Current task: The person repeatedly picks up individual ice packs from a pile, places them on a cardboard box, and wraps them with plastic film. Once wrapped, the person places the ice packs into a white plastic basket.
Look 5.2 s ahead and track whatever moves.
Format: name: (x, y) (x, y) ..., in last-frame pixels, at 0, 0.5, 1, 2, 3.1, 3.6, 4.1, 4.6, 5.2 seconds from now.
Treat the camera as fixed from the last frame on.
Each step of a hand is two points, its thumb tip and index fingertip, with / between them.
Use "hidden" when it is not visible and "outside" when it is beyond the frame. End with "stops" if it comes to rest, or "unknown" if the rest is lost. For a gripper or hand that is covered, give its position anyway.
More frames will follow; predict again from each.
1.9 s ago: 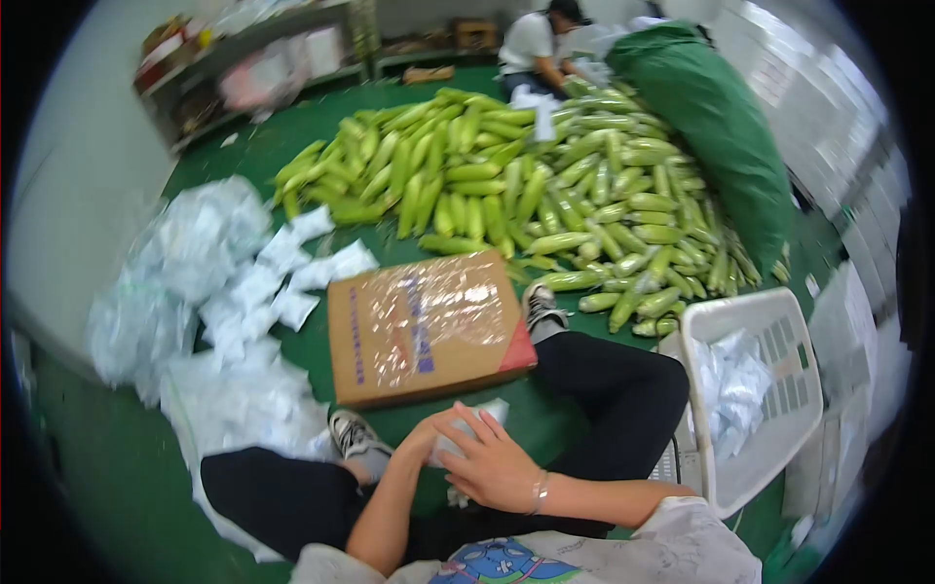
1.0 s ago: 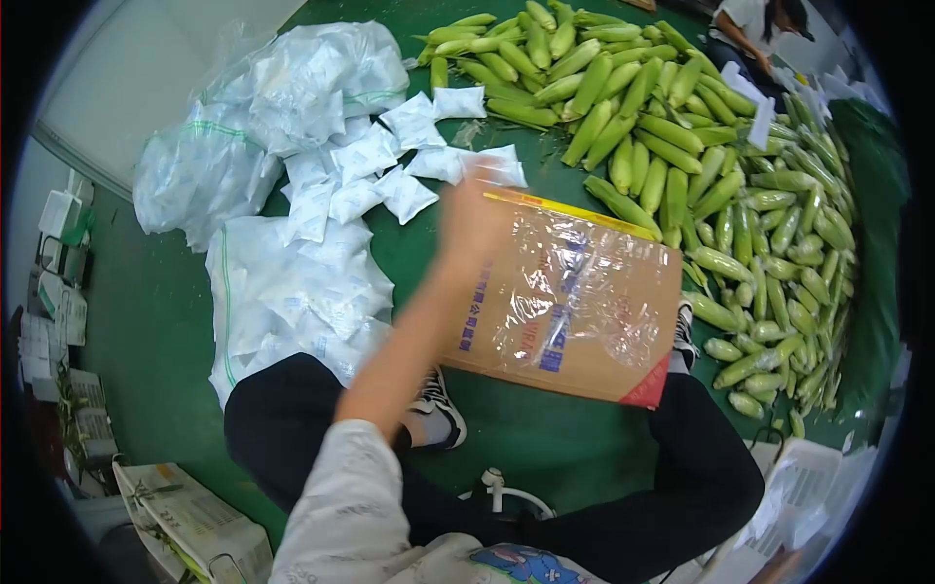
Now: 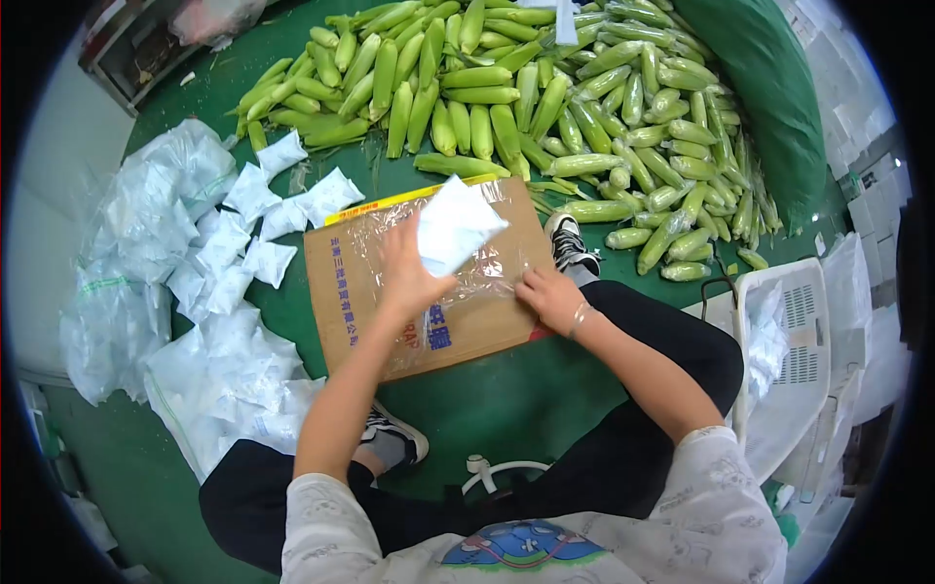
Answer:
white ice pack: (457, 226) (449, 312) (444, 304) (454, 384) (481, 442) (477, 388) (547, 459) (794, 377) hidden
left hand: (445, 275)/(418, 213) (447, 336)/(433, 269) (418, 315)/(423, 323) (474, 383)/(475, 365) (495, 434)/(532, 464) (481, 383)/(485, 361) (603, 489)/(582, 472) (771, 437)/(783, 409) (311, 209)/(293, 180)
right hand: (534, 301)/(524, 290) (464, 316)/(456, 273) (489, 331)/(441, 275) (498, 385)/(465, 354) (532, 411)/(508, 414) (540, 456)/(559, 411) (633, 469)/(634, 461) (824, 380)/(816, 371) (522, 301)/(520, 292)

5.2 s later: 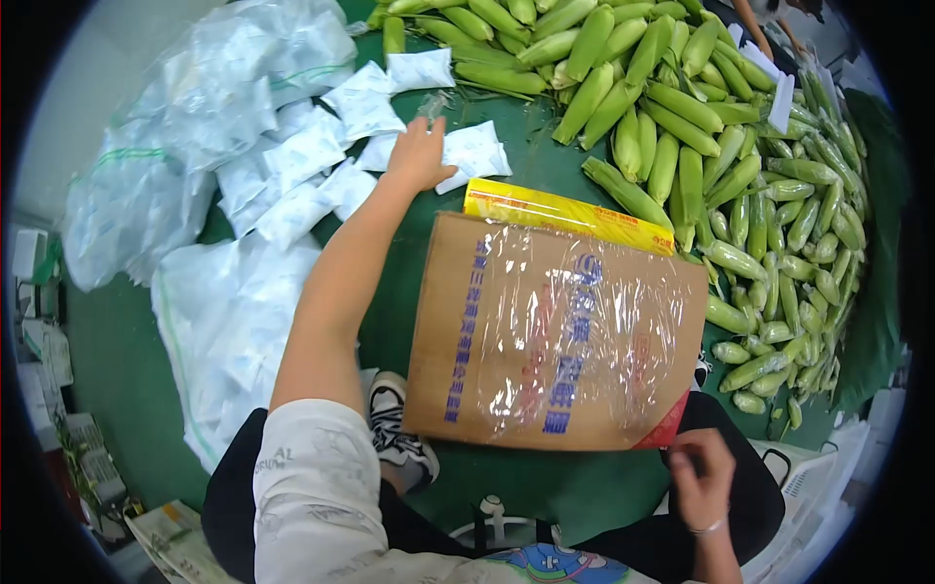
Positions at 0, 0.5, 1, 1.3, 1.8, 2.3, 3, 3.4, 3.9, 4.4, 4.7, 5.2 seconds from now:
white ice pack: (472, 153) (403, 108) (630, 386) (620, 398) (591, 386) (608, 414) (552, 472) (607, 418) (522, 572) (615, 548) (642, 570) (770, 577)
left hand: (449, 167)/(439, 118) (424, 155)/(387, 99) (575, 422)/(641, 348) (577, 424)/(641, 365) (524, 435)/(513, 447) (575, 430)/(638, 410) (606, 467)/(576, 444) (625, 417)/(604, 383) (556, 575)/(545, 576) (596, 524)/(610, 505) (636, 544)/(622, 543) unknown
right hand: (679, 457)/(681, 447) (647, 445)/(665, 419) (676, 472)/(675, 470) (624, 421)/(643, 398) (617, 429)/(632, 356) (625, 448)/(632, 391) (593, 495)/(603, 461) (622, 399)/(588, 382) (579, 449)/(567, 414) outside/(667, 559) outside unknown

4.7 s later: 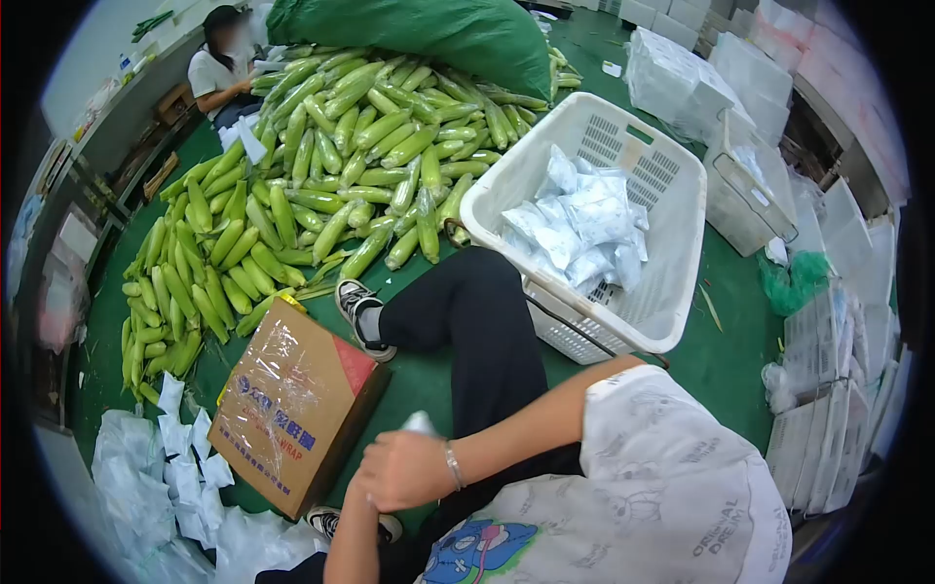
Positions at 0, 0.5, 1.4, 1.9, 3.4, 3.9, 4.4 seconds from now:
white ice pack: (415, 431) (573, 229) hidden hidden hidden hidden hidden
white ice pack: (171, 394) (171, 394) (166, 406) (177, 438) (251, 393) (290, 422) (290, 426)
white ice pack: hidden hidden hidden (193, 500) (231, 496) stops
left hand: (386, 428)/(404, 433) (515, 306)/(502, 282) (196, 518)/(191, 539) (198, 496)/(195, 507) (249, 418)/(237, 390) (285, 453)/(272, 420) (285, 454)/(267, 422)
right hand: (390, 496)/(381, 481) (648, 161)/(645, 155) (178, 401)/(155, 393) (186, 436)/(169, 423) (252, 402)/(249, 361) (257, 356)/(257, 354) (281, 379)/(285, 380)

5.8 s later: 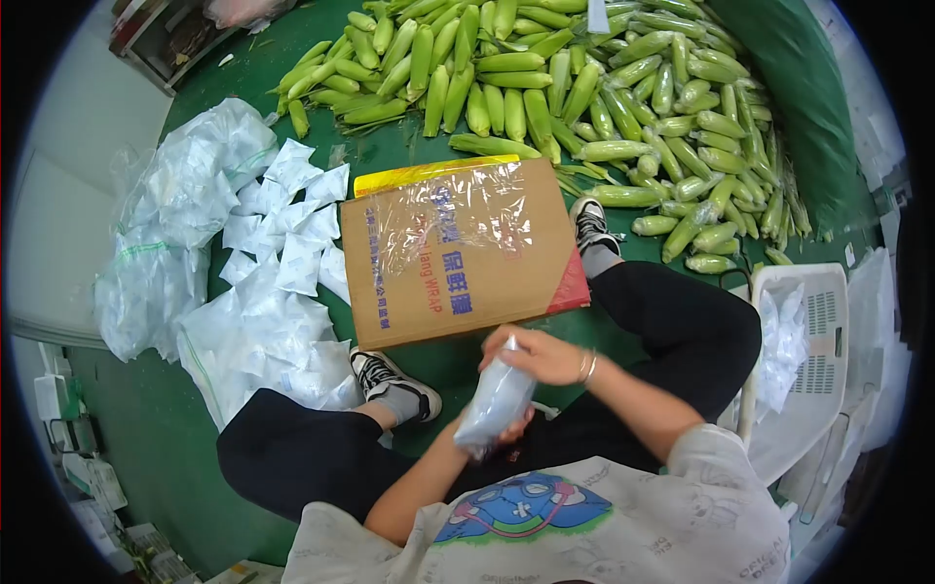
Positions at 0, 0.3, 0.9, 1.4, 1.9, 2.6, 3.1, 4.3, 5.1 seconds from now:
white ice pack: (494, 401) (498, 354) (788, 356) hidden hidden hidden hidden hidden hidden
white ice pack: (299, 266) (299, 266) (299, 266) (302, 252) (461, 174) (458, 234) (475, 244) (483, 294) (524, 351)
left hand: (502, 379)/(529, 409) (478, 345)/(460, 321) (740, 381)/(763, 343) (319, 270)/(277, 255) (444, 210)/(433, 160) (407, 292)/(390, 297) (467, 263)/(470, 235) (491, 258)/(477, 253) (479, 343)/(471, 332)
right hand: (503, 330)/(493, 333) (528, 330)/(546, 307) (836, 321)/(832, 319) (536, 261)/(540, 233) (547, 260)/(542, 252) (498, 259)/(472, 199) (500, 267)/(474, 249) (474, 247)/(462, 247) (559, 342)/(567, 310)

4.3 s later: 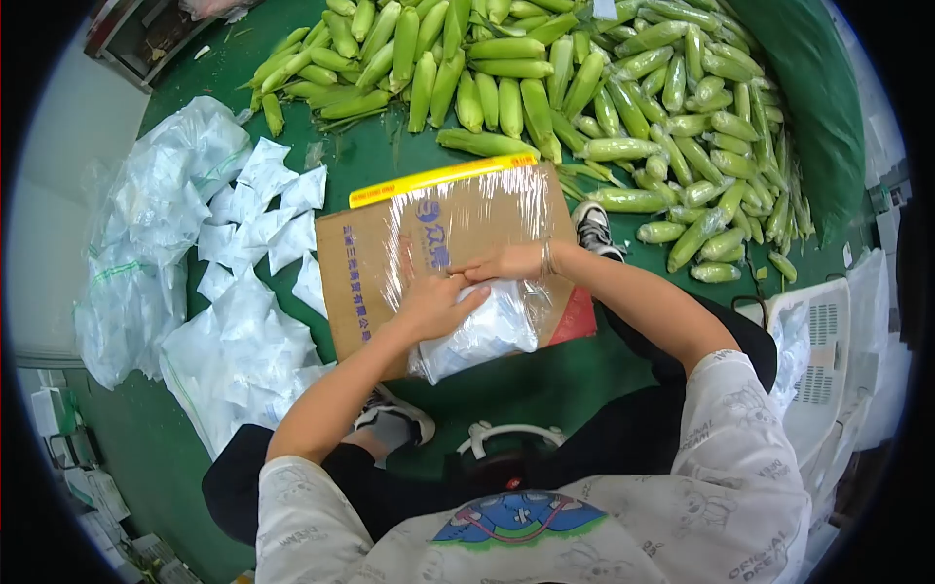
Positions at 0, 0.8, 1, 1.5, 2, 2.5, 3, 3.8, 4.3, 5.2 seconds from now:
white ice pack: (479, 330) (544, 417) (599, 399) (825, 406) hidden hidden hidden hidden hidden hidden
white ice pack: (311, 285) (311, 285) (311, 285) (311, 285) (310, 277) (311, 273) (419, 177) (462, 291) (468, 298) (469, 383)
left hand: (488, 294)/(471, 283) (476, 395)/(467, 376) (552, 363)/(568, 359) (790, 423)/(813, 393) (331, 274)/(296, 306) (330, 267)/(293, 297) (409, 235)/(369, 168) (407, 371)/(387, 367) (472, 332)/(481, 282) (483, 353)/(463, 350)
right hand: (468, 277)/(454, 272) (567, 401)/(577, 365) (566, 455)/(581, 431) (867, 377)/(859, 375) (590, 311)/(596, 310) (540, 329)/(545, 291) (562, 307)/(557, 293) (513, 313)/(467, 253) (504, 319)/(458, 265) (525, 399)/(499, 343)

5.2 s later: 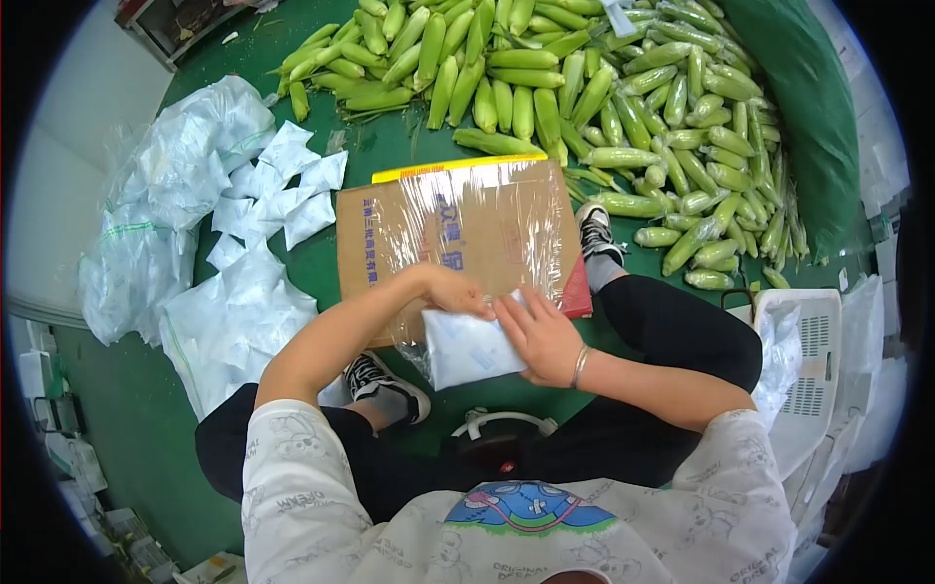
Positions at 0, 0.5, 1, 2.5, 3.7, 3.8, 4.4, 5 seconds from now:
white ice pack: (472, 345) (489, 280) (507, 433) hidden hidden hidden hidden hidden
white ice pack: (279, 206) (279, 206) (279, 206) (265, 207) (487, 258) (480, 251) (481, 251) (469, 242)
left hand: (487, 319)/(467, 316) (497, 252)/(484, 248) (518, 416)/(541, 442) (295, 178)/(258, 203) (457, 284)/(493, 225) (454, 280)/(489, 219) (451, 271)/(492, 218) (396, 281)/(395, 291)
right hand: (524, 365)/(503, 304) (484, 248)/(464, 247) (516, 369)/(496, 367) (752, 247)/(760, 268) (557, 300)/(564, 285) (549, 299)/(558, 281) (495, 254)/(500, 239) (509, 271)/(483, 213)

